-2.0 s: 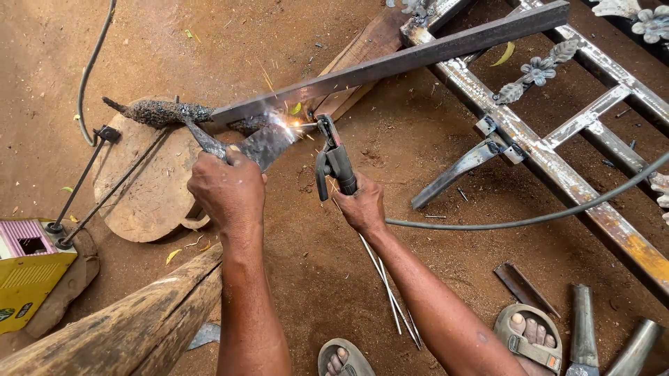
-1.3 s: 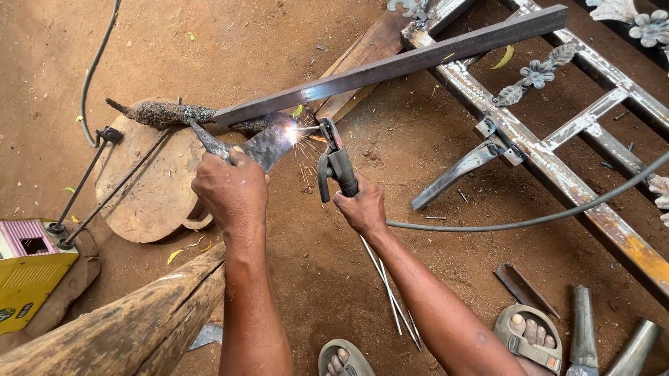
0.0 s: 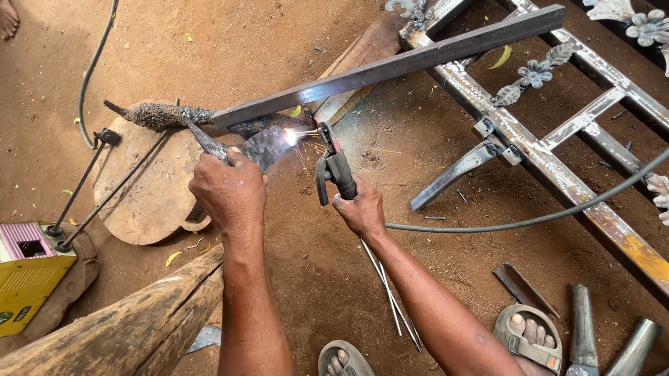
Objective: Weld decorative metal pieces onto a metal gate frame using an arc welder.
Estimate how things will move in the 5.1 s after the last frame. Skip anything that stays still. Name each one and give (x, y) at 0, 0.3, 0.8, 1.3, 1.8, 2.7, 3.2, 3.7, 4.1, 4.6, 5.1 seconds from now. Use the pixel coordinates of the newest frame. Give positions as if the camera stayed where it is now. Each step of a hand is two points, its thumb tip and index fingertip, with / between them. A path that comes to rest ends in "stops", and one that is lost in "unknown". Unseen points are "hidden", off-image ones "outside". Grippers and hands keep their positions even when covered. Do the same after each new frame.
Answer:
welding electrode holder with rod: (336, 165) (336, 165) (344, 163) (342, 164) (341, 166) (353, 160) (358, 158) (349, 161) (348, 161) (334, 173) (352, 162)

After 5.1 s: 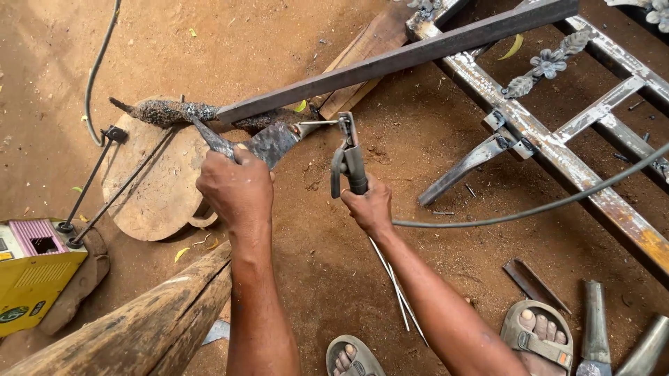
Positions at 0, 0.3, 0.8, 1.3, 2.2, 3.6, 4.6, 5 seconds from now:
welding electrode holder with rod: (352, 157) (346, 159) (356, 151) (337, 164) (345, 158) (361, 145) (361, 128) (367, 136)
right hand: (347, 189)/(350, 180) (344, 191)/(346, 183) (346, 193)/(348, 183) (344, 195)/(347, 190) (343, 194)/(347, 186) (358, 178)/(361, 173) (348, 166)/(355, 159) (351, 172)/(358, 165)

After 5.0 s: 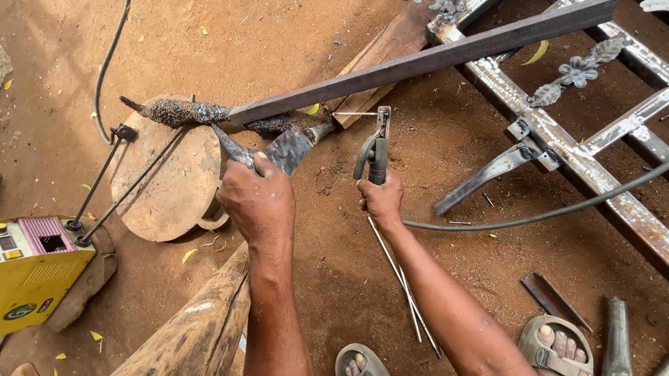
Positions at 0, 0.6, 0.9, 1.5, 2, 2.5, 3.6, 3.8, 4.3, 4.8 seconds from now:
curved steel blade with tubular handle: (280, 154) (282, 159) (280, 160) (283, 165) (276, 168) (282, 167) (285, 170) stops
welding electrode holder with rod: (378, 148) (374, 144) (362, 148) (381, 146) (357, 156) (360, 154) (376, 148) (379, 151) stops
left hand: (260, 157)/(260, 173) (262, 165)/(264, 179) (259, 167)/(261, 179) (253, 167)/(252, 188) (252, 167)/(250, 185) (253, 172)/(256, 182) (263, 175)/(268, 191) (262, 174)/(265, 191) stops

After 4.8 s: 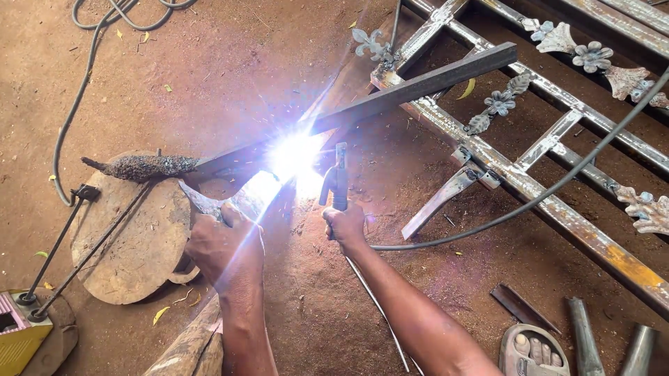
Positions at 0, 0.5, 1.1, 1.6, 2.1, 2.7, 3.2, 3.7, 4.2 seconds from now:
curved steel blade with tubular handle: (249, 202) (239, 187) stops
welding electrode holder with rod: (340, 179) (332, 189) (324, 190) stops
left hand: (226, 212)/(223, 225) (214, 196)/(221, 206) (217, 189)/(215, 204) stops
right hand: (325, 212)/(329, 211) (326, 226)/(329, 219) (322, 226)/(326, 219) (321, 224)/(325, 219) (320, 225)/(322, 219) (321, 228)/(324, 218) (321, 226)/(321, 216) (320, 227)/(325, 226) (322, 229)/(323, 219)

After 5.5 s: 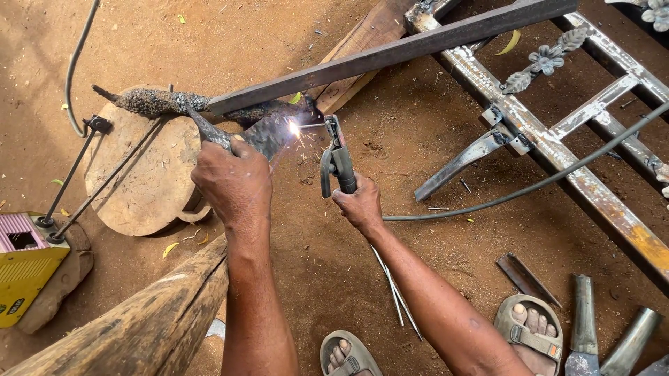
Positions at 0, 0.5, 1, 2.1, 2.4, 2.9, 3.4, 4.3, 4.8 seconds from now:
welding electrode holder with rod: (340, 158) (340, 159) (340, 159) (352, 156) (351, 157) (348, 154) (345, 154) (346, 155) (364, 152)
left hand: (238, 140)/(236, 155) (238, 140)/(235, 154) (237, 141)/(234, 154) (235, 139)/(235, 154) (245, 123)/(235, 115) (238, 105)/(238, 122) (230, 103)/(232, 121) (227, 105)/(225, 123) (247, 108)/(233, 111)
right hand: (338, 190)/(338, 174) (338, 193)/(339, 181) (338, 194)/(339, 185) (345, 191)/(348, 183) (343, 192)/(348, 186) (340, 192)/(345, 184) (338, 192)/(342, 185) (339, 191)/(344, 191) (353, 190)/(356, 185)

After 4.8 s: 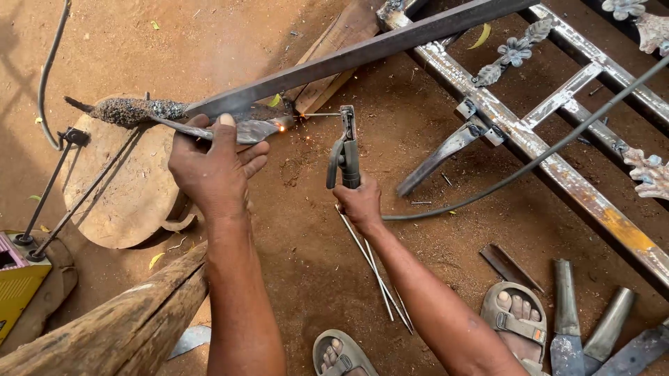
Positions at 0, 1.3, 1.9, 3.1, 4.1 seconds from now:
curved steel blade with tubular handle: (243, 132) (263, 159) (262, 159) (255, 160) (268, 167)
welding electrode holder with rod: (348, 150) (327, 150) (324, 152) (369, 142) (409, 123)
left hand: (222, 113)/(208, 117) (236, 207)/(236, 191) (234, 207)/(234, 190) (240, 180)/(232, 182) (216, 163)/(208, 167)
right hand: (339, 190)/(343, 184) (323, 192)/(326, 183) (322, 193)/(325, 185) (350, 183)/(356, 180) (396, 171)/(402, 163)

